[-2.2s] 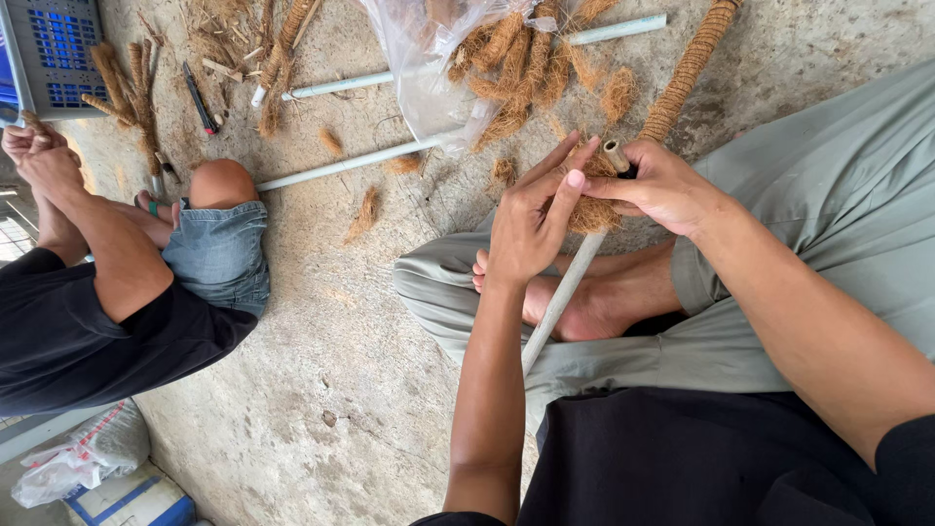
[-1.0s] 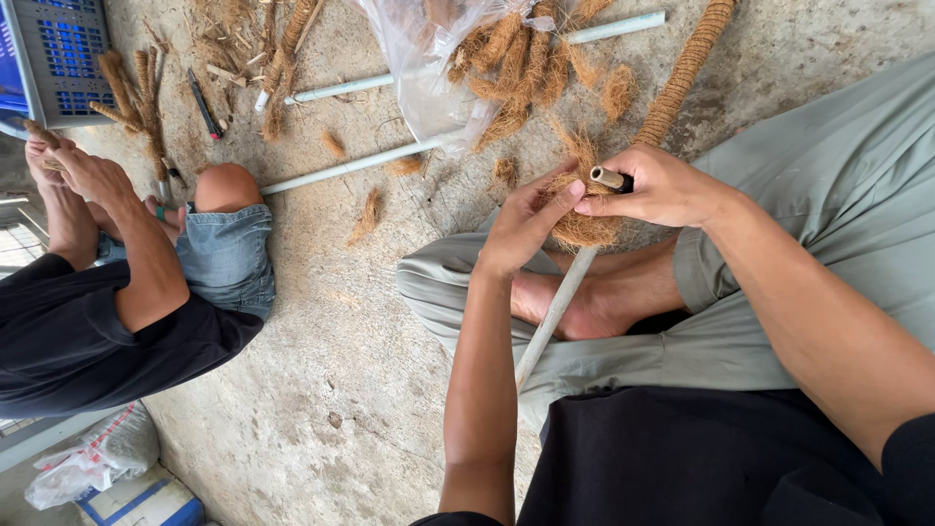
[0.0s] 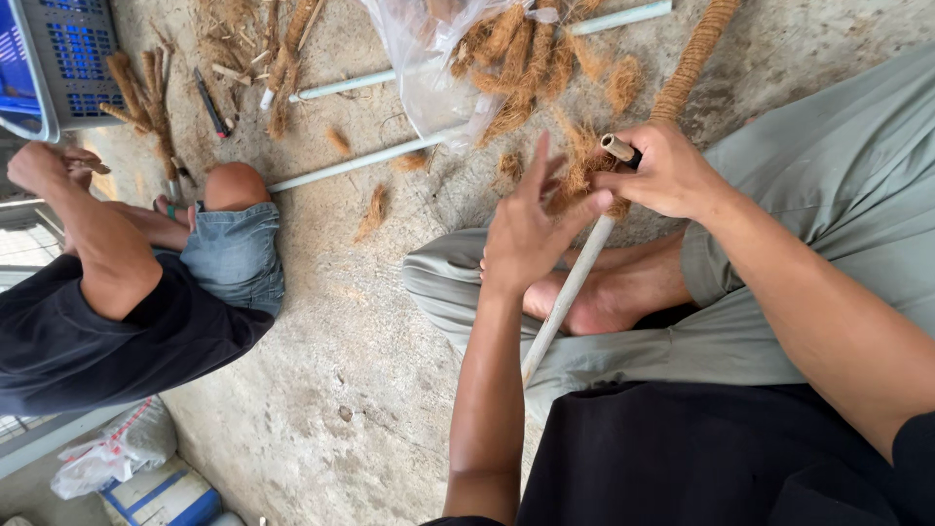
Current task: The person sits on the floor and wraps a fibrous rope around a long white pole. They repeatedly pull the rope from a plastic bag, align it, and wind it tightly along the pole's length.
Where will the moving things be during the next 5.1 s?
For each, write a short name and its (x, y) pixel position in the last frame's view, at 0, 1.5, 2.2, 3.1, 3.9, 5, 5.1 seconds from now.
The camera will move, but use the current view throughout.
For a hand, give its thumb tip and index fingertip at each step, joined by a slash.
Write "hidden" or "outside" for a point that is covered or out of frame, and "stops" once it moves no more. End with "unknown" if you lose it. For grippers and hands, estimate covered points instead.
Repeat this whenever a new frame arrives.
white pole wrapped in coconut fiber: (665, 114) (628, 149) (579, 121) (582, 121) (585, 130) stops
bamboo spool of black thread: (622, 150) (666, 119) (620, 114) (621, 117) (629, 127) (619, 135) (620, 136)
tuft of brown coconut fiber: (581, 183) (538, 197) (549, 195) (562, 212) (571, 244) (572, 219) (575, 220)
left hand: (601, 201)/(540, 134) (526, 179)/(526, 194) (542, 185)/(565, 203) (551, 201)/(572, 220) (560, 221)/(590, 213) (608, 208)/(607, 219) (602, 213)/(612, 205)
right hand: (597, 184)/(602, 169) (631, 141)/(637, 145) (567, 143)/(582, 140) (569, 144)/(583, 146) (576, 160)/(589, 162) (571, 167)/(577, 160) (575, 169)/(581, 162)

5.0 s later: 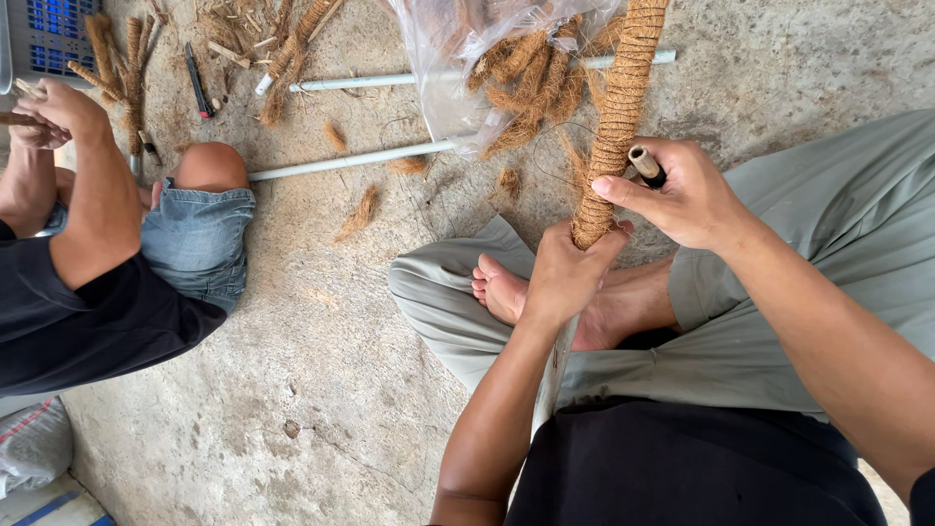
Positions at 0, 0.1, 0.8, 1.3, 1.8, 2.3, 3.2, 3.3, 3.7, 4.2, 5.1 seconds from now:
white pole wrapped in coconut fiber: (609, 158) (611, 158) (618, 154) (605, 178) (589, 180) (604, 175) (604, 177) (607, 175) (610, 172) (612, 175) (629, 160)
bamboo spool of black thread: (647, 165) (648, 166) (658, 152) (632, 176) (611, 182) (625, 175) (624, 177) (626, 177) (629, 174) (632, 176) (654, 156)
tuft of brown coconut fiber: (589, 238) (590, 239) (577, 239) (542, 196) (544, 187) (547, 203) stops
left hand: (625, 231)/(621, 242) (619, 236)/(627, 230) (591, 243)/(586, 224) (528, 188)/(532, 206) (540, 187)/(546, 199) (526, 197)/(530, 230) (534, 202)/(550, 216) (530, 198)/(551, 205) (539, 191)/(561, 206) (539, 183)/(562, 198) (540, 196)/(533, 211)
right hand: (599, 187)/(602, 183) (603, 189)/(605, 185) (612, 173)/(620, 174) (577, 216)/(582, 186) (566, 222)/(563, 202) (579, 212)/(577, 196) (582, 215)/(577, 199) (583, 216)/(578, 200) (586, 213)/(580, 198) (588, 217)/(581, 201) (606, 186)/(602, 180)

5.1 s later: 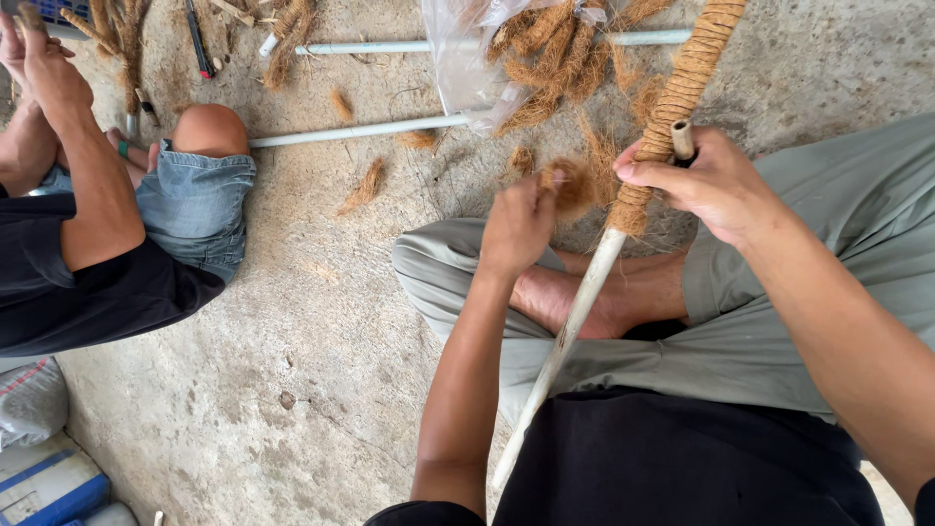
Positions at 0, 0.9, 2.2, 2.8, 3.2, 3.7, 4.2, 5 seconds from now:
white pole wrapped in coconut fiber: (654, 146) (640, 151) (639, 153) (625, 152) (559, 155) (542, 129) (602, 238) (485, 237)
bamboo spool of black thread: (682, 143) (668, 143) (669, 152) (664, 158) (699, 114) (685, 213) (590, 247) hidden
tuft of brown coconut fiber: (567, 187) (601, 236) hidden hidden hidden hidden hidden hidden
left hand: (555, 179)/(546, 195) (595, 215)/(573, 252) (646, 219)/(628, 229) (619, 205)/(603, 220) (565, 203)/(549, 216) (531, 185)/(509, 188) (569, 240)/(562, 243) (467, 271)/(467, 248)
right hand: (628, 173)/(624, 166) (612, 174)/(609, 160) (612, 177)/(612, 170) (614, 163)/(597, 157) (665, 101)/(664, 151) (635, 200)/(650, 238) (522, 314)/(575, 297) (721, 107)/(745, 128)

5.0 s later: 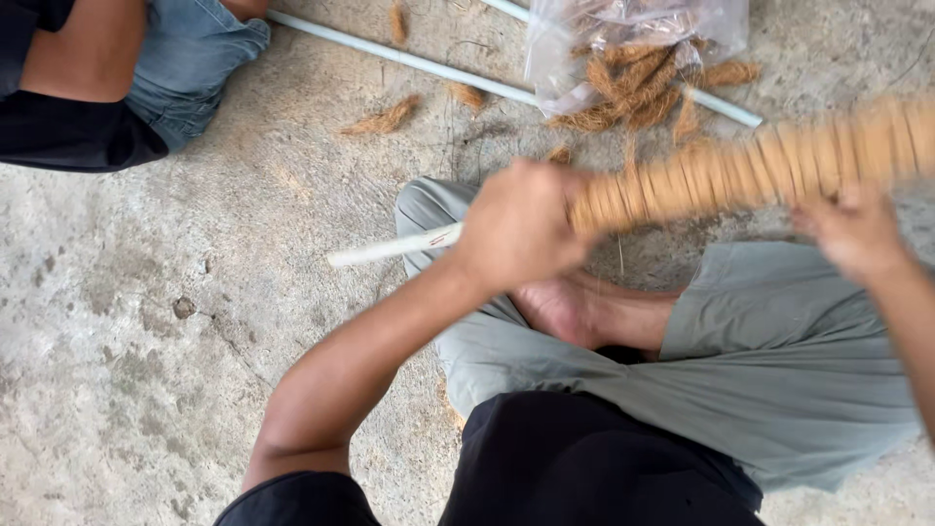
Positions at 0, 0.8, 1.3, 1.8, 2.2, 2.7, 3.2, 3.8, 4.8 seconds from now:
white pole wrapped in coconut fiber: (636, 197) (627, 145) (674, 343) (654, 358) (562, 108) (582, 76) (684, 250) (678, 370) (539, 111)
bamboo spool of black thread: hidden (834, 207) (795, 159) (776, 137) (685, 226) (565, 369) (775, 127) (804, 144) (627, 222)
left hand: (600, 224)/(604, 202) (555, 158)/(550, 153) (600, 333)/(572, 301) (583, 343)/(572, 310) (539, 160)/(534, 142) (539, 119)/(530, 115) (623, 231)/(614, 232) (618, 323)/(629, 306) (530, 143)/(514, 152)
right hand: (790, 181)/(801, 206) (713, 239)/(731, 197) (662, 169)/(685, 156) (737, 150)/(762, 162) (648, 216)/(673, 247) (575, 350)/(585, 346) (635, 212)/(661, 196) (760, 168)/(787, 178) (591, 214)/(618, 241)

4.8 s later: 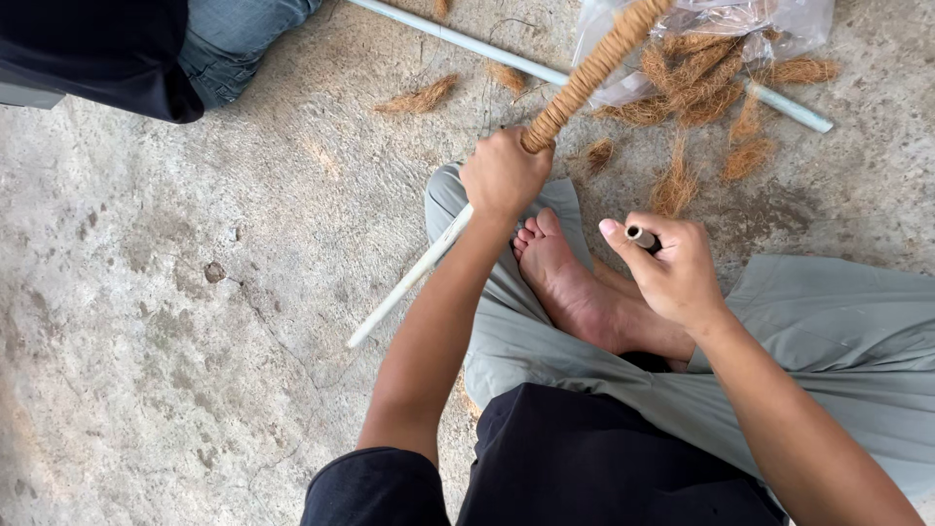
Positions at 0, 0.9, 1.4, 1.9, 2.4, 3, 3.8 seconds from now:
white pole wrapped in coconut fiber: (562, 107) (567, 127) (596, 50) (722, 136) (799, 288) (764, 419) (702, 245)
bamboo spool of black thread: (643, 238) (691, 222) (646, 291) (676, 333) (874, 179) (927, 208) (760, 226)
left hand: (549, 140)/(532, 148) (538, 165)/(524, 167) (574, 92)/(557, 96) (653, 151)/(643, 154) (722, 260)/(709, 264) (702, 355)/(689, 349) (630, 218)/(658, 199)
right hand: (604, 226)/(630, 257) (661, 209)/(653, 247) (622, 273)/(649, 294) (668, 285)/(703, 295) (818, 176)/(873, 182) (854, 222)/(922, 245) (714, 220)/(717, 238)

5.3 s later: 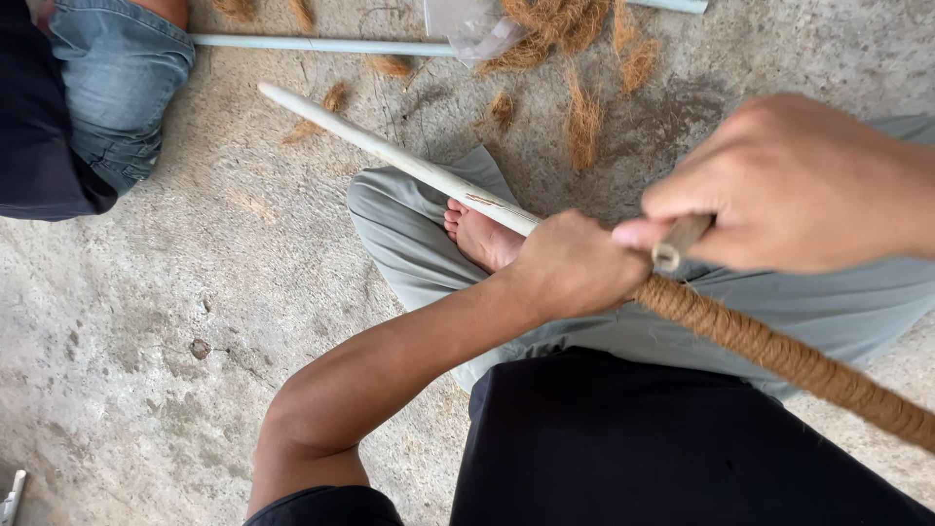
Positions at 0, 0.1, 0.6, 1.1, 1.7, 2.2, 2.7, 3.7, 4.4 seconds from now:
white pole wrapped in coconut fiber: (694, 313) (719, 322) (658, 275) outside outside outside outside outside outside
bamboo spool of black thread: (681, 241) (674, 290) (712, 184) (723, 74) outside outside outside outside outside
left hand: (624, 272)/(611, 273) (632, 269)/(621, 263) (585, 280)/(576, 252) outside/(829, 3) outside/(552, 1) outside outside outside/(646, 56) (861, 147)/(722, 173)
right hand: (647, 260)/(704, 252) (634, 294)/(694, 282) (658, 200)/(706, 221) outside outside outside outside outside outside

